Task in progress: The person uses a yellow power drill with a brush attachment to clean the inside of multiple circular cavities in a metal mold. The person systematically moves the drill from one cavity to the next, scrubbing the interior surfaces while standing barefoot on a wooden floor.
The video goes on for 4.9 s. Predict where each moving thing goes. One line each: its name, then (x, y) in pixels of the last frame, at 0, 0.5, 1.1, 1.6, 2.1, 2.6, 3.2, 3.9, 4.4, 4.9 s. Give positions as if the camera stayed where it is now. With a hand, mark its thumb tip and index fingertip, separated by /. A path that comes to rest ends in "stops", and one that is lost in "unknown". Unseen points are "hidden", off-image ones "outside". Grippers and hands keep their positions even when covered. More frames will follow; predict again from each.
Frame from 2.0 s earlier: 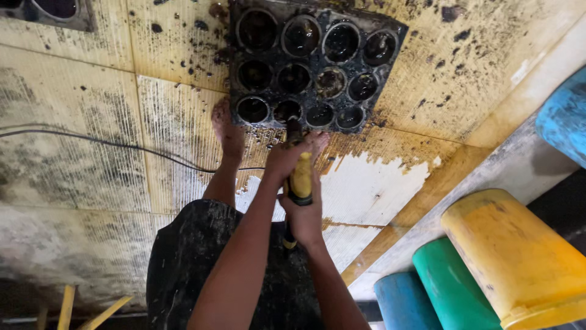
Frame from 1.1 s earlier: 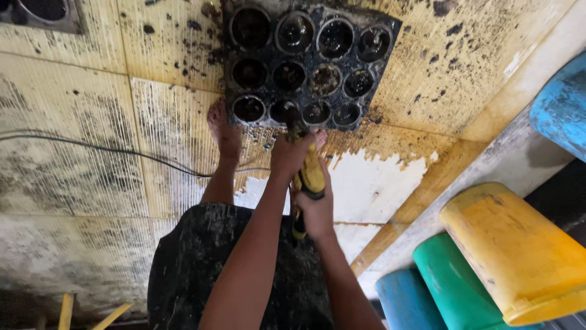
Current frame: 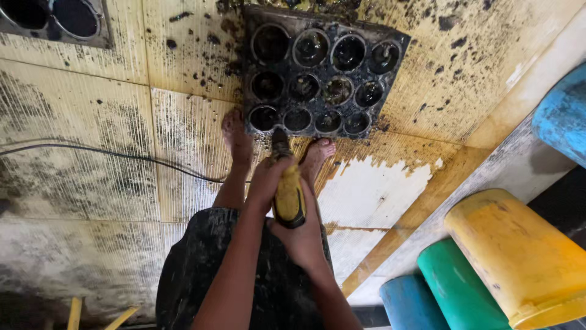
yellow and black power drill: (288, 188) (292, 180) (302, 156) (295, 155) (305, 171) (314, 160) (309, 160) (344, 167) (343, 163) (364, 182)
left hand: (290, 158)/(291, 159) (297, 151)/(290, 159) (304, 126)/(296, 136) (296, 122)/(292, 132) (308, 136)/(301, 141) (321, 128)/(315, 138) (313, 130)/(307, 142) (348, 133)/(341, 140) (345, 132)/(336, 141) (368, 149)/(355, 148)
right hand: (270, 220)/(299, 175) (271, 207)/(300, 172) (282, 184)/(310, 143) (277, 181)/(302, 144) (285, 199)/(318, 155) (297, 185)/(325, 149) (296, 189)/(318, 149) (329, 193)/(350, 159) (328, 182)/(352, 151) (351, 208)/(377, 167)

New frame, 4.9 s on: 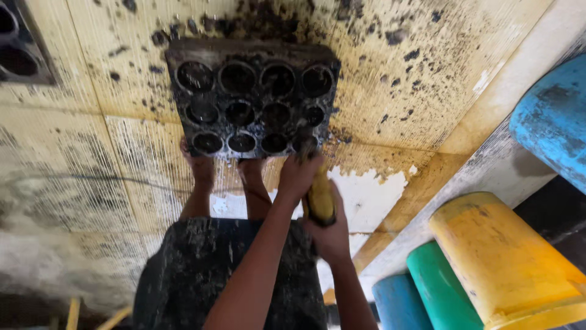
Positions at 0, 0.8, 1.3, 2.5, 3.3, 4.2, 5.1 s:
yellow and black power drill: (319, 191) (328, 180) (339, 151) (323, 150) (287, 153) (251, 151) (302, 137)
left hand: (322, 157)/(314, 154) (330, 149)/(320, 153) (340, 117)/(329, 119) (322, 115)/(303, 124) (294, 119)/(287, 130) (254, 114)/(260, 127) (102, 105)/(129, 119)
right hand: (301, 220)/(328, 176) (313, 207)/(337, 170) (328, 180)/(350, 143) (309, 177)/(312, 151) (261, 177)/(291, 140) (223, 180)/(259, 143) (312, 161)/(307, 160)

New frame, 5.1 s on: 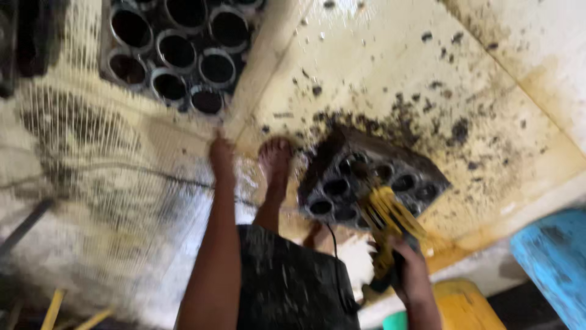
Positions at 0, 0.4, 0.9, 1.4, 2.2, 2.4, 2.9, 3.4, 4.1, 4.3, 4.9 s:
yellow and black power drill: (388, 218) (404, 240) (417, 296) (416, 305) (372, 262) (372, 260) (372, 259) (353, 259) (351, 249) (348, 254) (338, 250)
twelve-cup metal mold tray: (180, 46) (169, 36) (274, 149) (357, 173) (405, 216) stops
left hand: (218, 125)/(230, 141) (163, 92)/(166, 90) (227, 196)/(234, 190) (299, 161)/(292, 145) (388, 232)/(374, 237) (384, 236)/(369, 237) (383, 234)/(368, 232) (364, 237)/(354, 228) (361, 228)/(350, 218) (361, 229)/(349, 218) (344, 221)/(335, 218)
right hand: (396, 240)/(383, 235) (415, 265)/(409, 238) (430, 324)/(414, 290) (421, 329)/(412, 300) (361, 280)/(381, 256) (359, 277)/(384, 255) (360, 274)/(380, 253) (341, 284)/(364, 255) (340, 268)/(362, 244) (335, 272)/(359, 247) (327, 272)/(351, 245)

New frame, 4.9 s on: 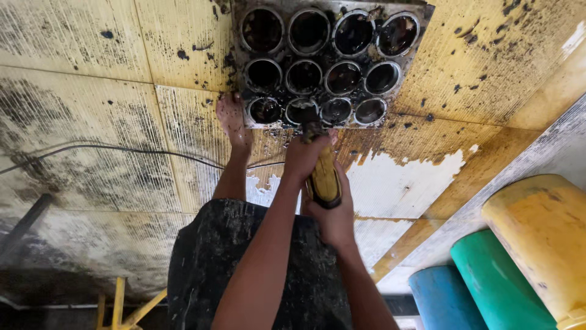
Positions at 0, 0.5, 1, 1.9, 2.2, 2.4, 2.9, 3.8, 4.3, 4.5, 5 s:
yellow and black power drill: (322, 174) (320, 169) (290, 170) (299, 179) (299, 181) (297, 178) (297, 172) (298, 151) (292, 145) (298, 143) (289, 140)
left hand: (322, 137)/(315, 139) (327, 129)/(324, 129) (295, 134)/(295, 136) (304, 145)/(301, 150) (309, 149)/(300, 155) (305, 146)/(299, 151) (297, 140)/(293, 148) (299, 115)/(301, 121) (297, 105)/(296, 121) (302, 106)/(299, 121) (287, 102)/(289, 114)
right hand: (306, 205)/(332, 163) (304, 196)/(329, 156) (272, 201)/(302, 157) (280, 206)/(308, 165) (280, 209)/(308, 172) (279, 205)/(309, 166) (282, 205)/(303, 160) (283, 193)/(311, 139) (275, 179)/(305, 129) (280, 179)/(308, 128) (271, 174)/(297, 121)

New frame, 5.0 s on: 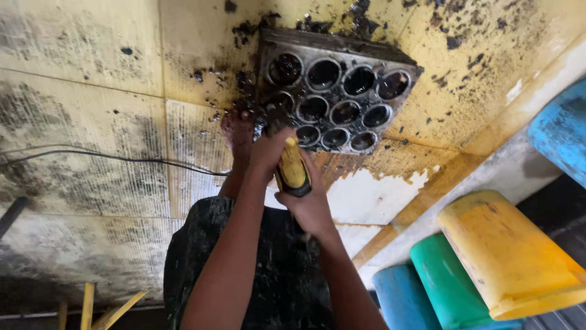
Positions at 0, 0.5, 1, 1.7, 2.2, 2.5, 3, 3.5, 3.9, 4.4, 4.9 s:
yellow and black power drill: (292, 165) (318, 165) (318, 166) (315, 169) (347, 177) (350, 175) (361, 181) (353, 170) (342, 168) (340, 169) (376, 181)
left hand: (291, 131)/(289, 141) (323, 137)/(321, 148) (319, 131)/(313, 139) (316, 135)/(314, 142) (353, 148)/(346, 156) (353, 143)/(346, 149) (370, 151)/(363, 155) (354, 135)/(348, 138) (341, 137)/(335, 138) (337, 137)/(329, 142) (382, 148)/(364, 157)
right hand: (278, 196)/(302, 151) (306, 199)/(330, 160) (304, 193)/(326, 155) (299, 195)/(325, 155) (332, 202)/(358, 167) (337, 199)/(360, 164) (345, 204)/(373, 168) (339, 195)/(364, 155) (334, 197)/(352, 156) (335, 197)/(353, 159) (363, 201)/(386, 172)

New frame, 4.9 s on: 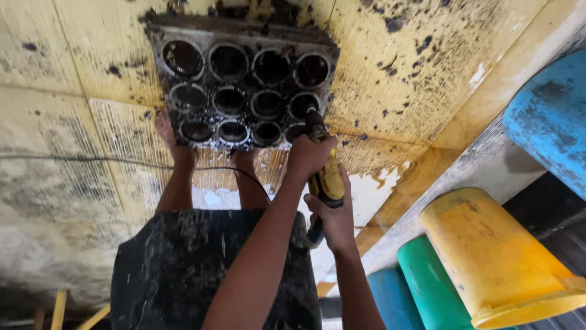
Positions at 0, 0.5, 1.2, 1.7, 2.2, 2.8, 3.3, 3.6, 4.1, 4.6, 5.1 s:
yellow and black power drill: (328, 174) (322, 165) (317, 162) (340, 145) (336, 134) (347, 146) (352, 153) (356, 154) (306, 149) (319, 140) (323, 134)
left hand: (333, 137)/(319, 147) (326, 129)/(314, 134) (316, 128)/(308, 131) (340, 109)/(333, 123) (334, 96)/(324, 108) (350, 105)/(338, 118) (359, 115)/(345, 130) (367, 122)/(345, 134) (310, 104)/(305, 116) (316, 104)/(305, 118) (319, 98)/(310, 115)
right hand: (309, 197)/(338, 163) (307, 194)/(331, 154) (304, 194)/(325, 152) (325, 175)/(350, 135) (325, 164)/(343, 125) (334, 178)/(358, 133) (336, 181)/(356, 141) (337, 173)/(353, 154) (284, 179)/(313, 137) (305, 169)/(328, 134) (307, 163)/(329, 120)

